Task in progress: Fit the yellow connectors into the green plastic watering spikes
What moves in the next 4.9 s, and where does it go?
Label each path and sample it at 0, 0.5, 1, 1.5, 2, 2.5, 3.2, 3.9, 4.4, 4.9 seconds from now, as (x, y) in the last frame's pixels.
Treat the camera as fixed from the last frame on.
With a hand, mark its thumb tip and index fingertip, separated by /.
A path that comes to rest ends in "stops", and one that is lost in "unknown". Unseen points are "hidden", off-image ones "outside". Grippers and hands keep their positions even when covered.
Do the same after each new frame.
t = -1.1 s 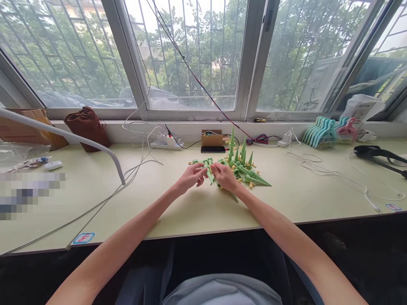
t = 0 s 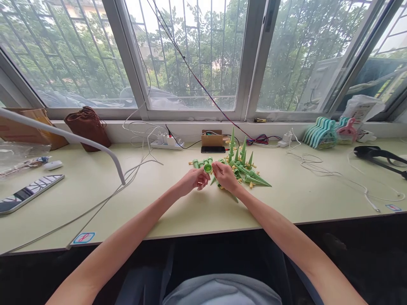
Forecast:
left hand: (209, 166)/(208, 180) (211, 172)/(206, 178) (211, 174)/(208, 177) (211, 174)/(208, 175) (211, 175)/(205, 179) (212, 174)/(209, 176) (209, 170)/(207, 181) (208, 167)/(208, 177) stops
right hand: (212, 163)/(217, 174) (211, 166)/(218, 175) (211, 166)/(220, 175) (211, 166)/(219, 175) (210, 170)/(219, 177) (210, 168)/(219, 177) (204, 177)/(214, 182) (200, 177)/(214, 182) stops

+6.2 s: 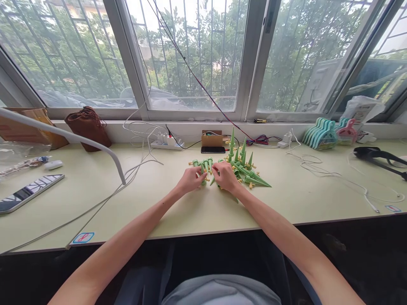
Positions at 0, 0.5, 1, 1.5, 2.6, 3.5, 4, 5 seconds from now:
left hand: (210, 174)/(204, 178) (199, 163)/(199, 168) (200, 173)/(208, 173) (202, 174)/(211, 172) (205, 173)/(210, 166) (213, 178)/(210, 178) (208, 169)/(204, 172) (210, 170)/(205, 173)
right hand: (213, 169)/(213, 174) (213, 174)/(210, 175) (211, 172)/(209, 176) (211, 172)/(209, 176) (210, 169)/(208, 166) (214, 166)/(211, 169) (209, 171)/(208, 175) (209, 169)/(209, 174)

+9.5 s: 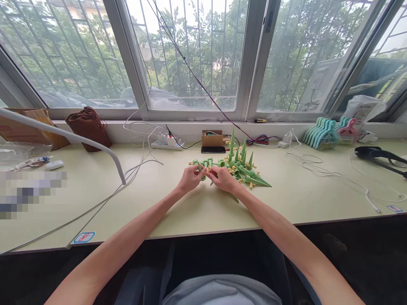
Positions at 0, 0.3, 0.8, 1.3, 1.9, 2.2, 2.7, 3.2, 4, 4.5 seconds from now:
left hand: (208, 169)/(205, 175) (209, 169)/(205, 175) (208, 168)/(204, 175) (209, 169)/(205, 175) (209, 170)/(205, 175) (208, 168)/(205, 174) (209, 174)/(206, 175) stops

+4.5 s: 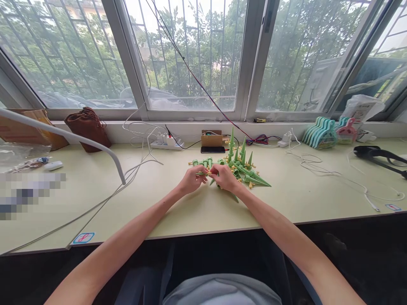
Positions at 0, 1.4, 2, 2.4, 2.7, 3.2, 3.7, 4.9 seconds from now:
green plastic watering spike: (201, 174) (203, 172) (205, 172) (208, 175) stops
left hand: (207, 176)/(205, 177) (208, 174)/(208, 175) (211, 174)/(208, 168) (212, 178)/(210, 165) (201, 169)/(201, 169) (201, 173)/(202, 171) (201, 173)/(201, 170) (200, 173)/(200, 174)
right hand: (210, 175)/(212, 176) (209, 174)/(211, 176) (205, 171)/(208, 174) (207, 170)/(214, 175) (210, 168)/(214, 173) (212, 167)/(216, 172) (211, 168)/(216, 173) (211, 170)/(212, 171)

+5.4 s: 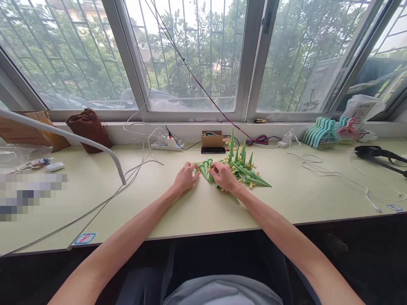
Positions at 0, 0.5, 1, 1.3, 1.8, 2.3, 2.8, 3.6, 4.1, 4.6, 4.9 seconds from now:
left hand: (199, 172)/(199, 170) (200, 171)/(200, 170) (196, 171)/(197, 172) (195, 171)/(197, 171) (206, 169)/(208, 168) (208, 172)/(210, 169) (209, 171)/(210, 169) (207, 170)/(210, 166) (207, 170)/(206, 156) (209, 176)/(209, 164) (209, 175)/(208, 164)
right hand: (210, 170)/(211, 172) (209, 168)/(211, 172) (210, 169)/(211, 172) (210, 167)/(210, 167) (213, 164)/(213, 169) (210, 167)/(210, 170) (210, 168)/(210, 169) (212, 168)/(208, 169) (214, 168)/(212, 172) (218, 170)/(219, 174) (220, 167)/(220, 171)

